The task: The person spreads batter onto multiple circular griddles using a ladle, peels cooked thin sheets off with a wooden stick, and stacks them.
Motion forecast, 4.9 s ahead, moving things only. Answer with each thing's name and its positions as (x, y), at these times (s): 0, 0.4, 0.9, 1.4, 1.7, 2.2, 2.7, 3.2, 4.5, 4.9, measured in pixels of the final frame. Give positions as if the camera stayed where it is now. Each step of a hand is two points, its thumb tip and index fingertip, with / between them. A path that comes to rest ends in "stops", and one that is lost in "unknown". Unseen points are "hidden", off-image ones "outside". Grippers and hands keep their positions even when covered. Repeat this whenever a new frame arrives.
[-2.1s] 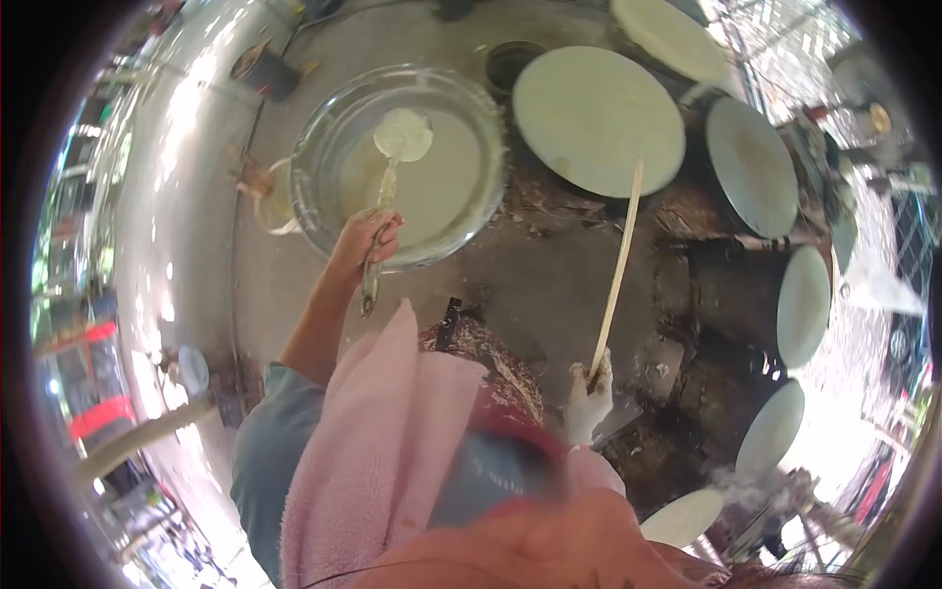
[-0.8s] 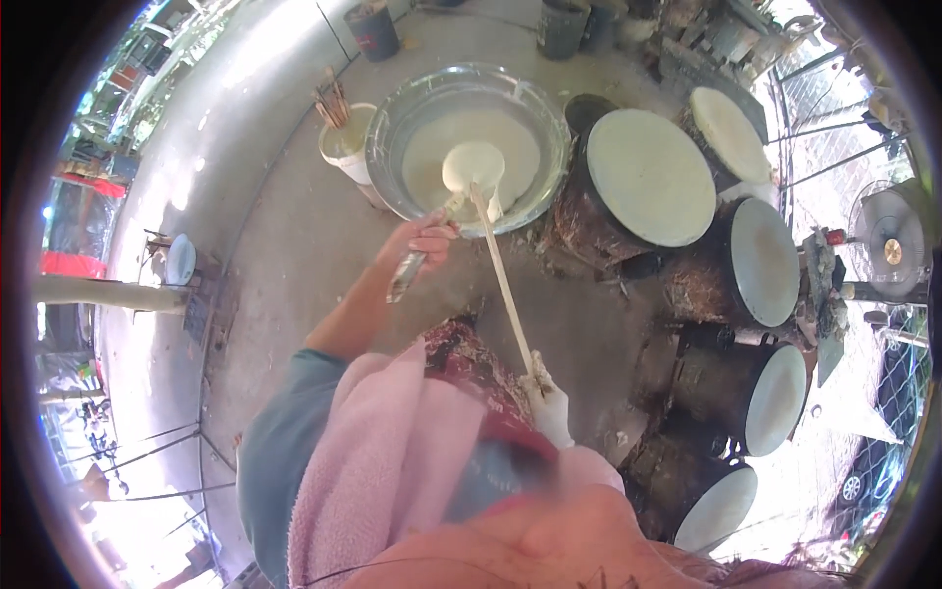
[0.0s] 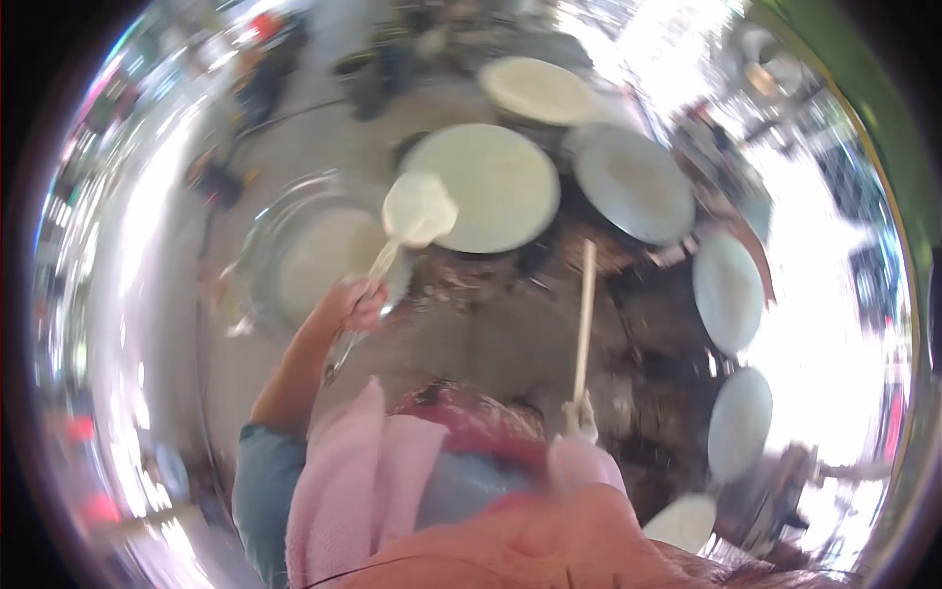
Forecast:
metal ladle: (386, 259) (668, 271) (678, 169) (609, 139) (587, 148) (535, 173) (540, 190) (544, 207) (571, 206) (584, 195)
flat wooden stick: (584, 331) (689, 364) (702, 212) (667, 203) (656, 197) (681, 199) (662, 187) (648, 192) (645, 206) (645, 203)
left hand: (384, 273)/(393, 295) (649, 264)/(658, 279) (683, 179)/(675, 190) (604, 172)/(600, 158) (569, 169)/(580, 164) (532, 218)/(539, 207) (548, 238)/(545, 223) (550, 245)/(551, 234) (565, 224)/(557, 225) (579, 218)/(572, 207)
right hand: (573, 407)/(586, 396) (661, 417)/(668, 411) (692, 266)/(695, 266) (668, 243)/(665, 242) (666, 242)/(663, 240) (690, 238)/(687, 232) (688, 228)/(682, 223) (681, 222)/(673, 221) (692, 229)/(682, 227) (641, 234)/(635, 235)

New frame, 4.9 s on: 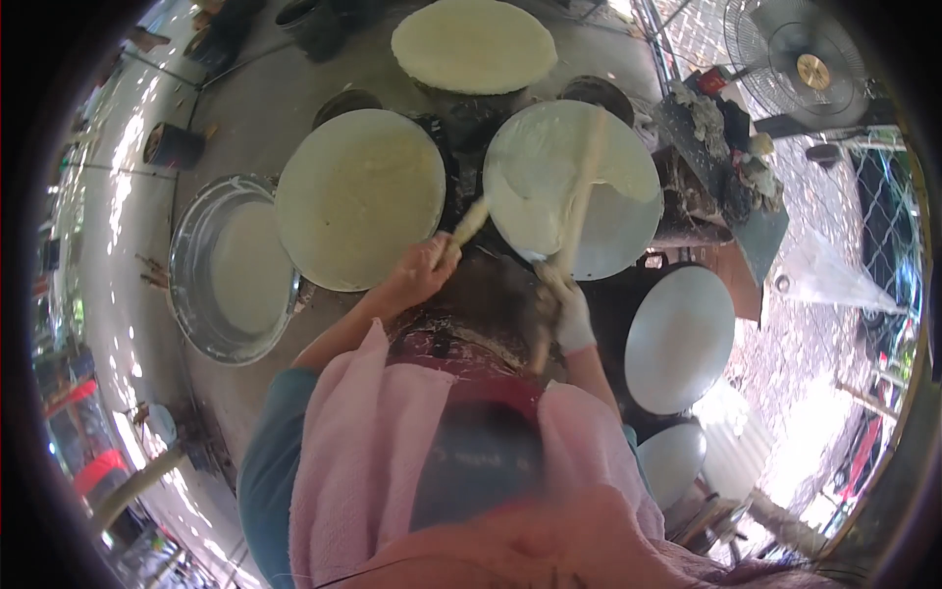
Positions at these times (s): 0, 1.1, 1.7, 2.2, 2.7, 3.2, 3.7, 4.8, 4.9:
metal ladle: (469, 224) (400, 255) (415, 253) (457, 245) (597, 172) (552, 211) (641, 282) (677, 474) (694, 471)
flat wooden stick: (571, 228) (572, 271) (616, 212) (601, 285) (620, 272) (554, 229) (622, 372) (629, 496) (625, 504)
left hand: (455, 259)/(448, 243) (411, 296)/(410, 292) (417, 310)/(421, 294) (468, 284)/(460, 290) (588, 191)/(579, 195) (549, 214)/(549, 221) (621, 276)/(610, 291) (667, 476)/(673, 464) (676, 467)/(687, 455)
right hand: (551, 274)/(545, 271) (578, 309)/(580, 309) (629, 276)/(645, 264) (599, 315)/(600, 302) (593, 328)/(598, 317) (534, 286)/(529, 278) (559, 408)/(572, 401) (591, 495)/(593, 501) (592, 498)/(593, 503)

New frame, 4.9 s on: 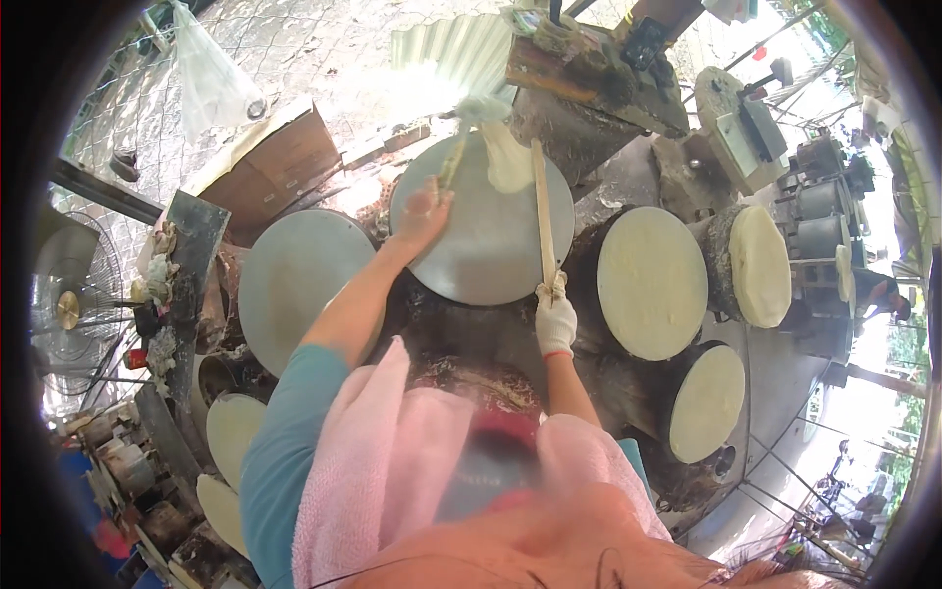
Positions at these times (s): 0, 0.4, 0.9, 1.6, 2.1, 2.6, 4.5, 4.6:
metal ladle: (453, 159) (379, 227) (348, 284) (368, 332) (366, 346) (380, 260) (370, 371) (371, 373)
flat wooden stick: (545, 225) (531, 243) (491, 210) (484, 219) (505, 206) (490, 184) (521, 225) (518, 227)
left hand: (454, 197)/(436, 183) (375, 270)/(380, 253) (372, 327)/(360, 317) (400, 356)/(391, 359) (395, 367)/(390, 376) (386, 292)/(381, 297) (398, 392)/(404, 399) (400, 392)/(405, 400)
right hand: (542, 288)/(555, 274) (540, 277)/(538, 272) (538, 258)/(535, 248) (552, 237)/(541, 232) (561, 213)/(551, 208) (557, 198)/(545, 189) (551, 281)/(548, 288) (552, 276)/(548, 287)

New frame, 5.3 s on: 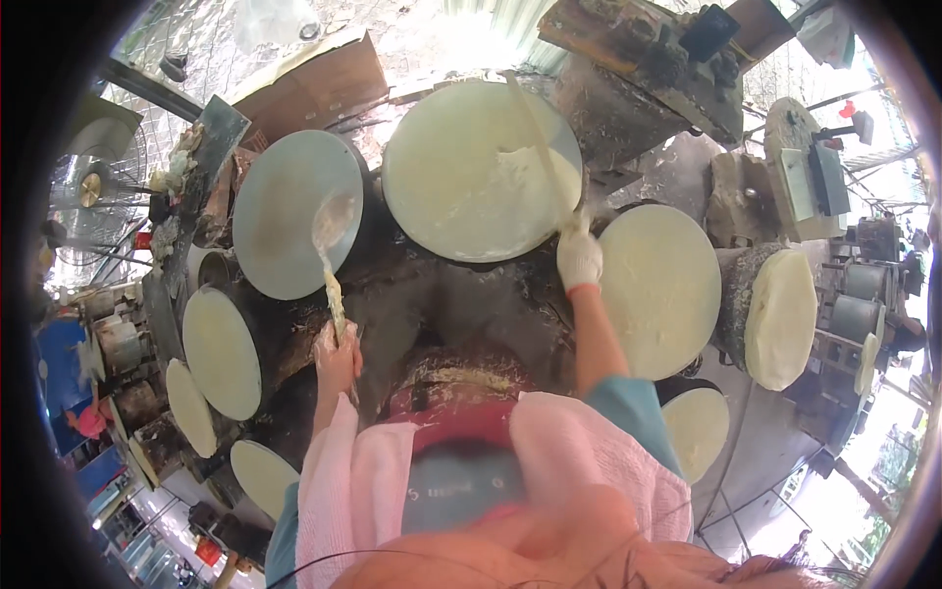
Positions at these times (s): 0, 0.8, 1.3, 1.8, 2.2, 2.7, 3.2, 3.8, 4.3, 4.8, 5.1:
metal ladle: (334, 294) (406, 224) (480, 174) (419, 196) (318, 388) (360, 564) (367, 519) (402, 559) outside outside (320, 502)
flat wooden stick: (545, 159) (578, 231) (517, 253) (541, 217) (520, 216) (313, 469) (352, 499) (410, 523) (337, 531) (329, 478) (364, 368)
left hand: (354, 324)/(357, 330) (420, 254)/(421, 266) (489, 192)/(487, 200) (402, 212)/(417, 219) (327, 397)/(341, 402) (370, 558)/(375, 554) (376, 523)/(376, 523) (399, 559)/(399, 558) outside outside (329, 510)/(347, 512)
right hand: (568, 226)/(589, 211) (578, 260)/(571, 262) (516, 297)/(518, 285) (547, 264)/(546, 257) (533, 266)/(536, 246) (364, 477)/(346, 459) (389, 513)/(375, 499) (435, 515)/(428, 501) (397, 521)/(377, 510) (393, 485)/(376, 470) (436, 406)/(432, 382)

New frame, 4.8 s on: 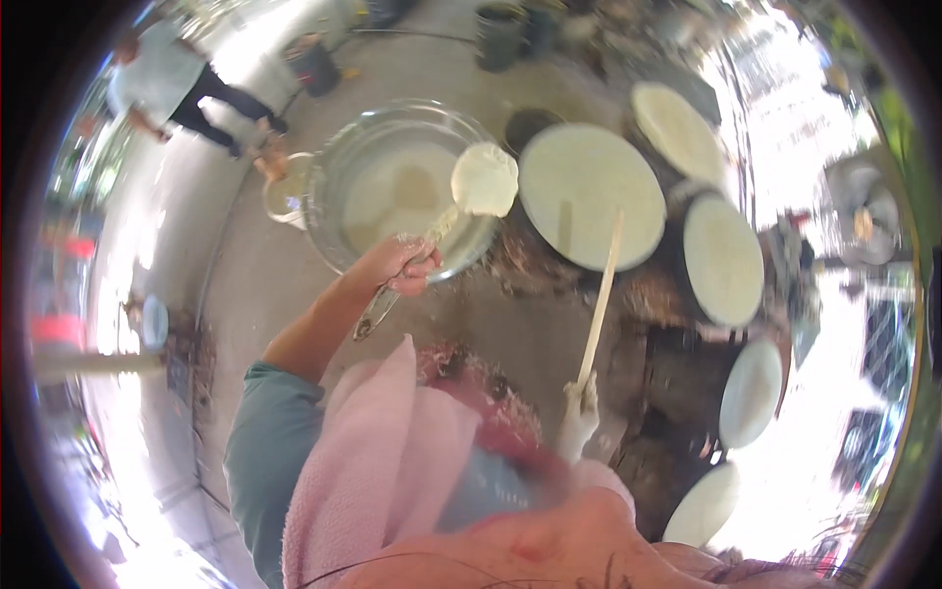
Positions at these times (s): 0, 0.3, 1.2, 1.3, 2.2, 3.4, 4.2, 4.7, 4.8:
metal ladle: (440, 228) (658, 361) (759, 391) (767, 379) (737, 321) (711, 326) (695, 370) (739, 325) (729, 318)
flat wooden stick: (602, 302) (664, 409) (732, 449) (728, 432) (754, 428) (753, 399) (723, 432) (726, 367) (722, 384)
left hand: (434, 239)/(438, 264) (649, 367)/(634, 384) (749, 396)/(745, 385) (754, 384)/(753, 373) (717, 339)/(725, 333) (692, 345)/(703, 340) (678, 374)/(679, 365) (719, 332)/(731, 325) (705, 326)/(717, 322)
right hand: (575, 389)/(593, 376) (619, 459)/(630, 457) (720, 455)/(719, 460) (715, 437)/(711, 433) (736, 455)/(735, 451) (744, 446)/(744, 439) (718, 469)/(715, 461) (712, 366)/(708, 365) (706, 385)/(702, 384)

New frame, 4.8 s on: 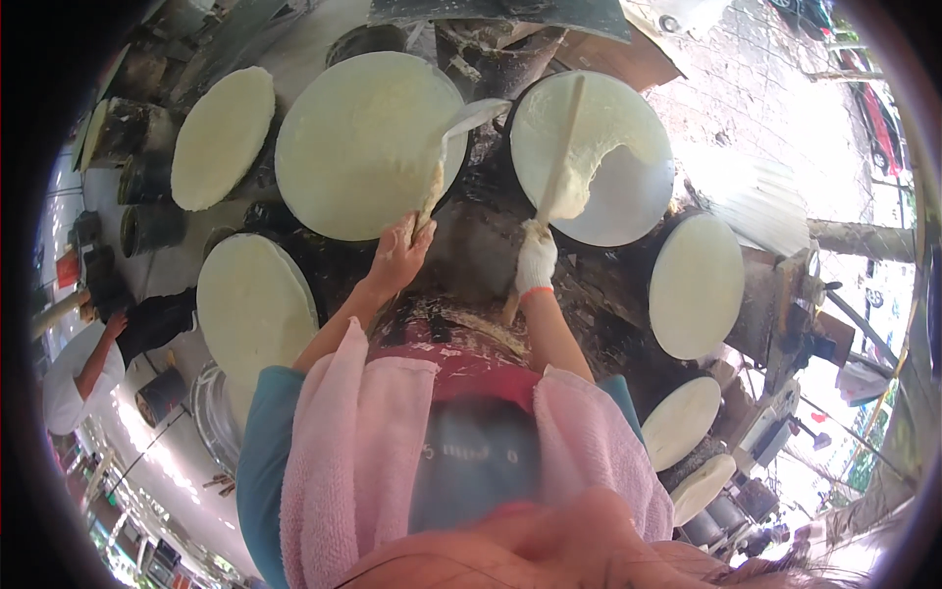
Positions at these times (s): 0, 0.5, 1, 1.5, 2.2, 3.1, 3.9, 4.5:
metal ladle: (434, 184) (430, 210) (446, 227) (464, 233) (576, 161) (577, 158) (612, 277) (622, 474)
flat wooden stick: (551, 191) (595, 188) (628, 184) (652, 138) (638, 216) (615, 216) (578, 307) (568, 551)
left hand: (426, 232)/(424, 219) (437, 249)/(428, 245) (460, 280)/(456, 266) (481, 276)/(477, 280) (575, 190)/(563, 202) (560, 142)/(566, 150) (592, 299)/(581, 312) (615, 471)/(605, 478)
right hand: (531, 222)/(530, 222) (589, 247)/(585, 251) (631, 246)/(621, 251) (658, 196)/(677, 191) (636, 269)/(632, 259) (600, 263)/(590, 255) (575, 380)/(585, 365) (544, 537)/(545, 542)

